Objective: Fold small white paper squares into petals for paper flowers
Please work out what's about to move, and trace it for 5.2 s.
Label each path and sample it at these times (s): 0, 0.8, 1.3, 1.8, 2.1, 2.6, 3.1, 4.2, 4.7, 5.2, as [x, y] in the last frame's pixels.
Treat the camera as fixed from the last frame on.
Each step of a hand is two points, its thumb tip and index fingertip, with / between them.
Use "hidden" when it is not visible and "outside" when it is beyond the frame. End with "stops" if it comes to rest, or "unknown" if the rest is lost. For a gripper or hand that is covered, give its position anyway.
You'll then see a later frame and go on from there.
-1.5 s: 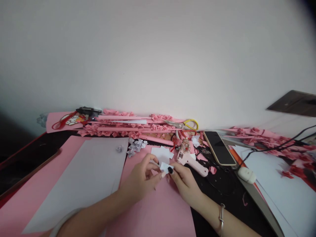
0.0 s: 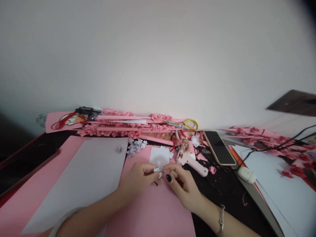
small folded white paper: [160, 172] [163, 181] [166, 182] [166, 187] [167, 181] [162, 169] [163, 173] stops
left hand: [162, 173]/[162, 181] [168, 184]/[165, 189] [169, 184]/[168, 192] [168, 192]/[165, 194] [166, 182]/[161, 189] [162, 172]/[163, 179] [161, 166]/[163, 181] [163, 172]/[162, 181] [163, 172]/[161, 179] [163, 173]/[161, 179]
right hand: [168, 176]/[162, 173] [174, 175]/[163, 187] [171, 170]/[168, 173] [165, 178]/[173, 189] [169, 168]/[172, 179] [169, 169]/[168, 169] [166, 170]/[169, 175] [163, 174]/[169, 179] [167, 170]/[168, 181] [162, 175]/[165, 180]

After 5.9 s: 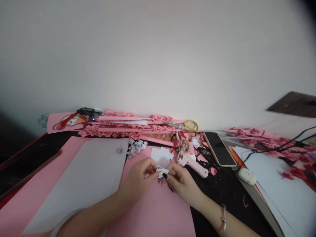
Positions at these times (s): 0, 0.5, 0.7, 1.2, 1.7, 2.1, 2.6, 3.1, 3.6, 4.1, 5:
small folded white paper: [162, 172] [162, 172] [161, 171] [162, 175] [163, 178] [162, 172] [162, 172] [162, 173] [161, 174] [161, 173] [163, 181]
left hand: [160, 171]/[157, 173] [161, 173]/[158, 165] [162, 179]/[161, 167] [163, 182]/[164, 170] [165, 179]/[160, 181] [164, 172]/[161, 176] [165, 171]/[167, 175] [165, 171]/[167, 177] [163, 168]/[165, 177] [162, 167]/[164, 174] [168, 184]/[170, 185]
right hand: [164, 174]/[164, 180] [166, 173]/[168, 180] [166, 173]/[170, 180] [166, 173]/[170, 182] [166, 175]/[172, 185] [169, 172]/[162, 166] [171, 173]/[163, 162] [171, 171]/[162, 167] [170, 177]/[161, 169] [171, 180]/[160, 168] [167, 175]/[169, 182]

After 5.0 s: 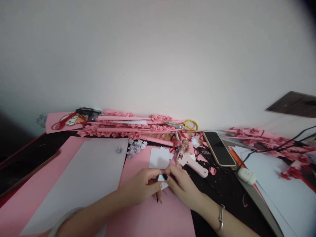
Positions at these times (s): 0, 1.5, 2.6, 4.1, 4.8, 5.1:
small folded white paper: [163, 181] [165, 182] [165, 177] [162, 168] [161, 168] [163, 173]
left hand: [168, 184]/[169, 186] [166, 181]/[162, 192] [166, 178]/[163, 188] [161, 170]/[161, 178] [160, 170]/[163, 176] [165, 176]/[167, 182]
right hand: [167, 175]/[169, 182] [164, 175]/[163, 176] [167, 170]/[166, 172] [173, 165]/[167, 166] [171, 166]/[165, 166] [167, 171]/[165, 171]

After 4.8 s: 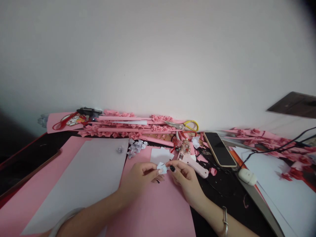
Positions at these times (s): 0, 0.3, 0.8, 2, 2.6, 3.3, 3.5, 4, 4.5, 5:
small folded white paper: [162, 169] [164, 173] [165, 177] [166, 179] [166, 185] [163, 180] [165, 181] [165, 175] [162, 171] [162, 173]
left hand: [161, 170]/[163, 176] [165, 176]/[168, 182] [168, 180]/[169, 190] [169, 181]/[167, 189] [167, 188]/[164, 190] [157, 187]/[160, 189] [157, 192]/[160, 190] [164, 175]/[162, 169] [163, 171]/[166, 176] [164, 169]/[165, 176]
right hand: [171, 166]/[166, 167] [167, 171]/[166, 171] [166, 173]/[167, 180] [168, 173]/[171, 184] [165, 178]/[173, 192] [164, 183]/[170, 188] [163, 186]/[170, 188] [168, 175]/[167, 184] [172, 171]/[166, 170] [171, 174]/[161, 168]

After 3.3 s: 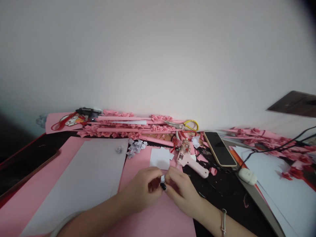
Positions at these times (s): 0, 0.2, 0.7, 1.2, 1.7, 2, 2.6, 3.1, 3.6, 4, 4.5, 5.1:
small folded white paper: [163, 180] [165, 182] [165, 175] [162, 172] [161, 174] [159, 172] [163, 179] [165, 180] [165, 183] [164, 183] [164, 180] [167, 192]
left hand: [157, 188]/[160, 189] [157, 192]/[160, 191] [164, 176]/[162, 170] [163, 171]/[166, 176] [163, 169]/[165, 177] [163, 166]/[162, 176] [166, 180]/[165, 184] [168, 184]/[164, 188] [165, 187]/[162, 194] [167, 186]/[162, 194] [169, 180]/[163, 192] [168, 192]/[164, 201]
right hand: [164, 183]/[170, 189] [163, 187]/[170, 189] [168, 175]/[167, 185] [171, 172]/[166, 170] [171, 175]/[161, 169] [168, 180]/[158, 168] [166, 176]/[166, 178] [167, 174]/[173, 187] [164, 179]/[163, 178] [170, 181]/[162, 183] [171, 179]/[161, 182] [162, 181]/[176, 193]

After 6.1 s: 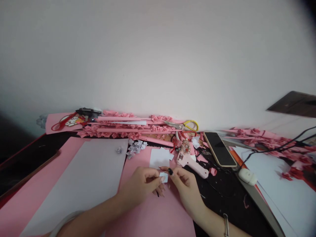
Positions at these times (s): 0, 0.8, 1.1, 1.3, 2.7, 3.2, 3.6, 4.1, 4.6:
left hand: [165, 178]/[163, 188] [163, 173]/[163, 182] [165, 181]/[164, 192] [164, 184]/[165, 186] [160, 175]/[162, 178] [158, 174]/[158, 182] [157, 176]/[160, 168] [160, 176]/[162, 173] [159, 177]/[158, 182]
right hand: [169, 170]/[168, 183] [170, 175]/[161, 172] [167, 175]/[169, 188] [168, 177]/[172, 188] [169, 173]/[164, 177] [168, 175]/[163, 177] [169, 174]/[163, 180] [170, 172]/[167, 180] [170, 174]/[171, 184]

